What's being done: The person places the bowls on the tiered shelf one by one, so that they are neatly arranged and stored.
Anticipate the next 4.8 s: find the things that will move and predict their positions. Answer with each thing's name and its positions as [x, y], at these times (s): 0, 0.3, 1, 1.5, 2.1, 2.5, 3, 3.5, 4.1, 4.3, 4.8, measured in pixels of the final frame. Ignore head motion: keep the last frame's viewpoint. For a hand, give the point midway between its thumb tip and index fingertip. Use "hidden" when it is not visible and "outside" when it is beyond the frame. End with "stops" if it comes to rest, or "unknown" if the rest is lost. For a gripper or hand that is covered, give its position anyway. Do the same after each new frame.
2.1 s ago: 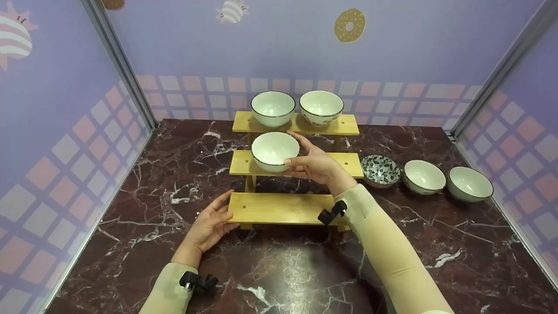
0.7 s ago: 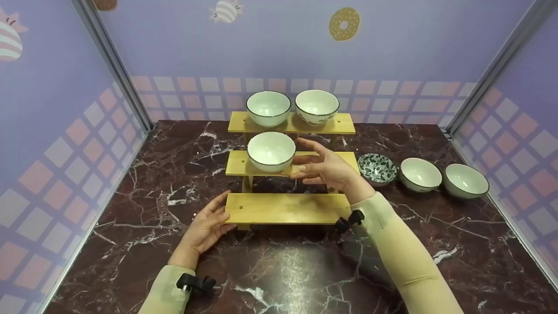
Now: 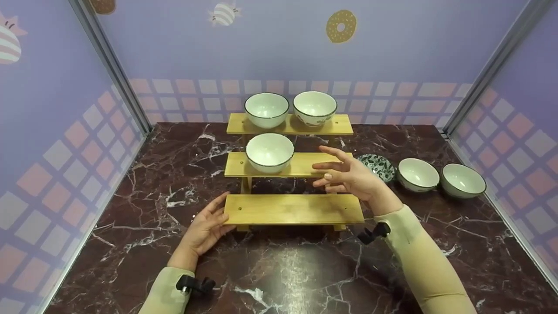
right hand: [318, 157] [329, 160] [363, 168] [386, 176] [420, 183] [442, 186] [466, 190] [468, 186] [466, 179] stops

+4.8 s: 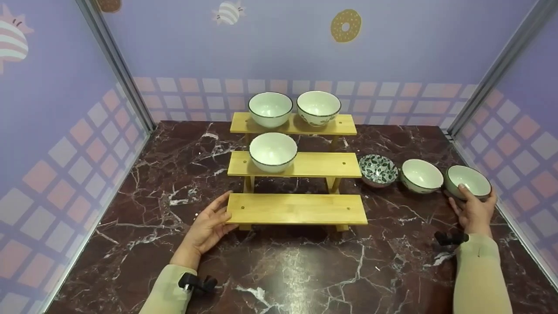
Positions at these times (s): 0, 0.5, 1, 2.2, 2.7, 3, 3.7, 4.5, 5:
pale green bowl with line pattern: [467, 182] [470, 183] [474, 178] [440, 165] [421, 163] [405, 161] [367, 156] [336, 152] [323, 153]
right hand: [469, 181] [470, 181] [476, 177] [448, 161] [430, 157] [413, 154] [374, 149] [343, 144] [330, 143]

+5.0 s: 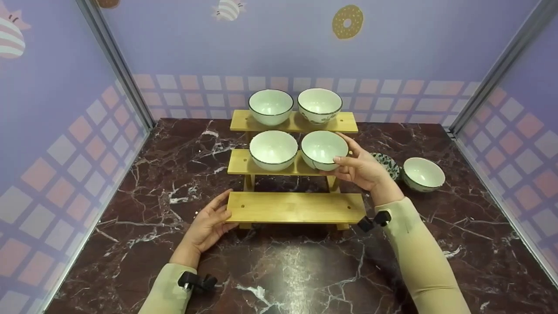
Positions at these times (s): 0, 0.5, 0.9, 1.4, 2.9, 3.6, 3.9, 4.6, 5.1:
right hand: [331, 142] [329, 142] [330, 142] [335, 143] [395, 157] [442, 167] [447, 172] [430, 173] [429, 173]

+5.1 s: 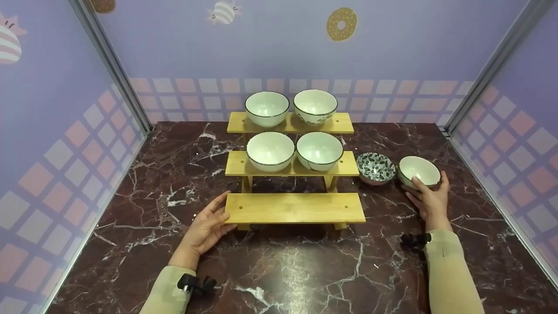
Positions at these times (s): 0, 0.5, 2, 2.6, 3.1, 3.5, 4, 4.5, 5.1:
cream bowl with patterned outside: [418, 174] [419, 173] [406, 156] [383, 161] [342, 180] [315, 193] [291, 202] [276, 202] [272, 200]
right hand: [424, 171] [425, 172] [415, 151] [394, 156] [351, 173] [323, 184] [299, 192] [284, 193] [279, 190]

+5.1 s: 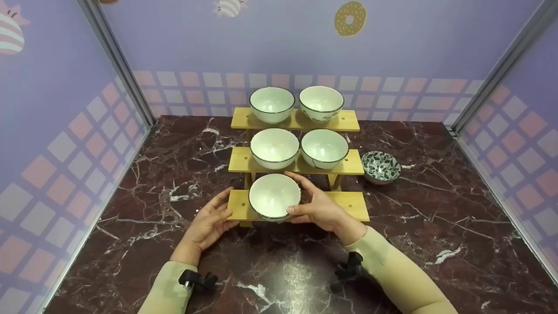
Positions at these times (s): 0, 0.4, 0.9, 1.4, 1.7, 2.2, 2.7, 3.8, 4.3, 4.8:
right hand: [283, 188] [283, 188] [284, 186] [292, 188] [302, 188] [329, 184] [371, 172] [405, 160] [397, 164] [390, 163]

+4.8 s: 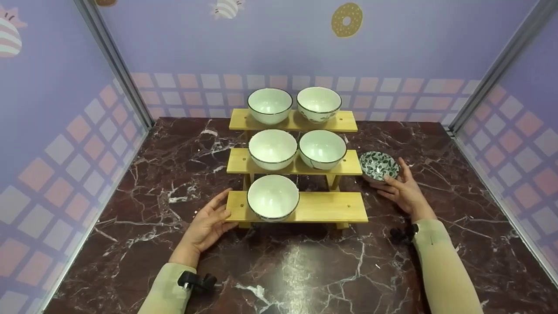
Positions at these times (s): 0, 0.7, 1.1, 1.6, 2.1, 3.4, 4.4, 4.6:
green leaf-patterned bowl: [379, 167] [379, 168] [380, 167] [385, 166] [393, 163] [394, 173] [353, 192] [345, 195]
right hand: [388, 164] [386, 165] [388, 164] [394, 163] [404, 158] [408, 166] [365, 183] [358, 186]

